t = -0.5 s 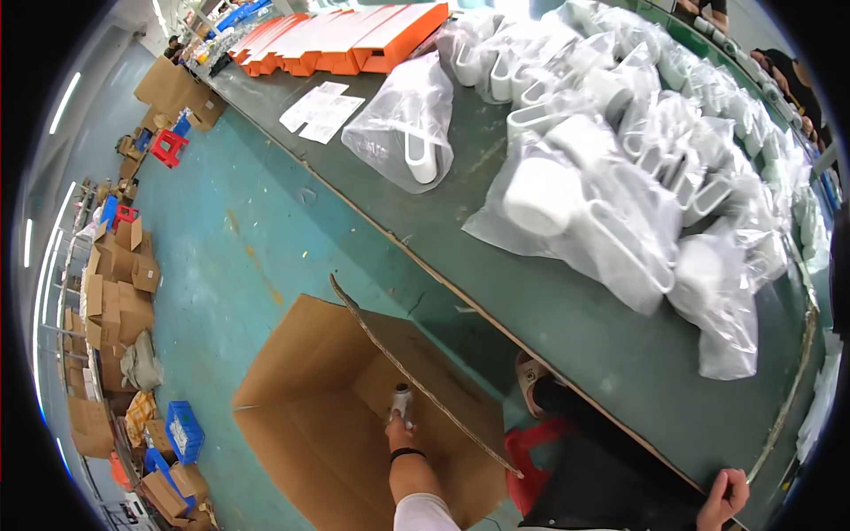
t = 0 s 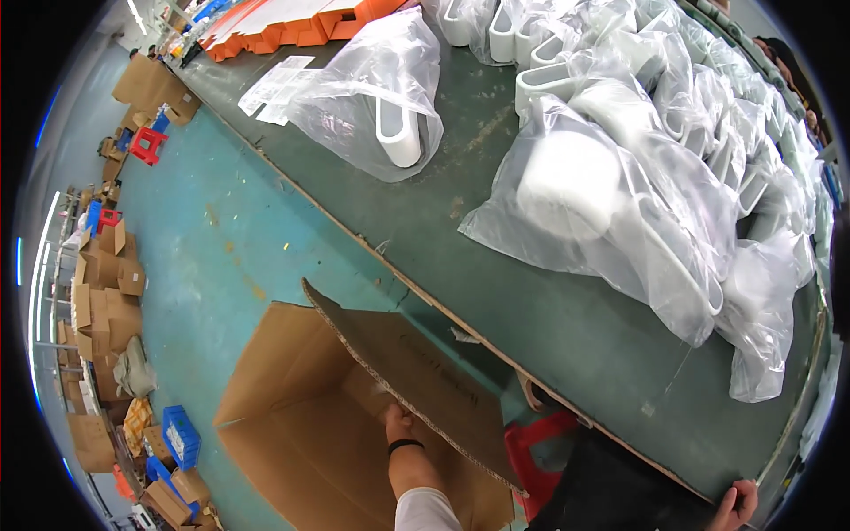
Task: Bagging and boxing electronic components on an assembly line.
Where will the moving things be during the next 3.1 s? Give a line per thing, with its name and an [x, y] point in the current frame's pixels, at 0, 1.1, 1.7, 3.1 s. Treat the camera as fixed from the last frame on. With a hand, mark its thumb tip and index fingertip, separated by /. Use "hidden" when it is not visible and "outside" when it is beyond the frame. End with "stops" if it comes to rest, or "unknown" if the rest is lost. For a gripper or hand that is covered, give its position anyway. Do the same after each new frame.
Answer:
bagged white hair-dryer-shaped part: [600, 223] [600, 223] [600, 223] [701, 351]
left hand: [390, 400]/[397, 402] [751, 273]/[759, 200] [711, 286]/[711, 222] unknown
right hand: [731, 486]/[733, 485] [710, 496]/[709, 490] [711, 498]/[712, 493] [712, 497]/[715, 494]

